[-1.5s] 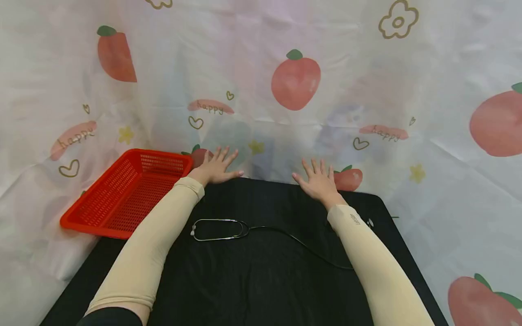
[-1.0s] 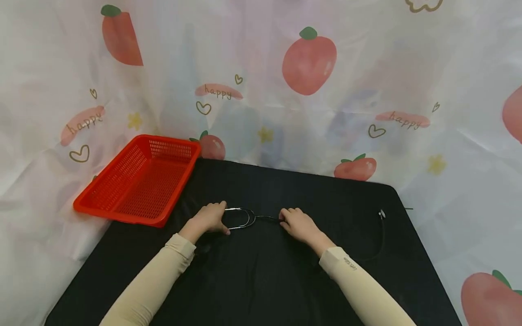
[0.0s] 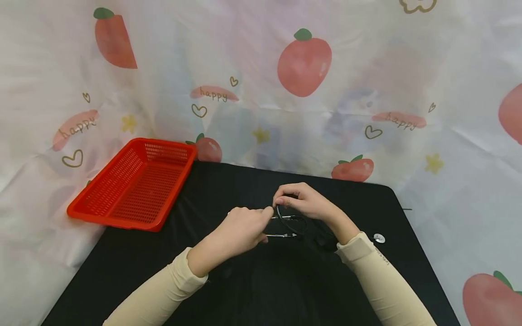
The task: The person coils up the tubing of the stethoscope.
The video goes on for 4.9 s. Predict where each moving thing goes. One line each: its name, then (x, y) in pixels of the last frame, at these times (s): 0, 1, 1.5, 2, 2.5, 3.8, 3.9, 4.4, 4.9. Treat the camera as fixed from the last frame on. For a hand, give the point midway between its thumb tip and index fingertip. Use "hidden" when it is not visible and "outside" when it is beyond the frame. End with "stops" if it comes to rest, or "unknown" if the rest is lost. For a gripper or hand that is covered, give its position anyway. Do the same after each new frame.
black stethoscope: (294, 226) (272, 193) (300, 240) (302, 215) (277, 200) (274, 199) (275, 200) (280, 217) (283, 217)
left hand: (275, 230) (264, 214) (285, 249) (287, 236) (269, 221) (271, 218) (271, 217) (277, 231) (283, 231)
right hand: (285, 205) (299, 229) (301, 236) (302, 207) (312, 236) (316, 242) (314, 246) (306, 236) (304, 227)

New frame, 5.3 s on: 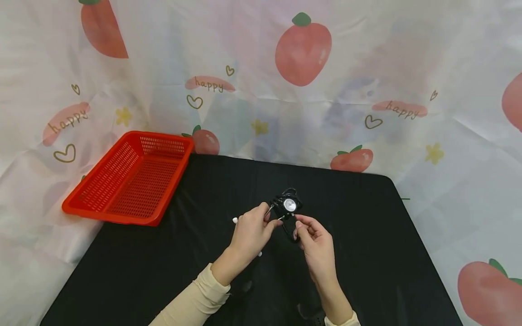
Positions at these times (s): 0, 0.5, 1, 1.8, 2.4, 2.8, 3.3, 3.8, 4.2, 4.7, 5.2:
black stethoscope: (282, 209) (282, 209) (286, 212) (293, 216) (295, 218) (289, 224) (285, 226) (282, 228) (280, 230) (281, 234) (283, 236)
left hand: (284, 221) (284, 221) (288, 224) (294, 227) (295, 230) (291, 234) (289, 238) (285, 238) (283, 239) (284, 244) (286, 248)
right hand: (304, 220) (305, 220) (305, 223) (314, 219) (317, 216) (309, 218) (304, 223) (302, 224) (299, 221) (299, 230) (301, 232)

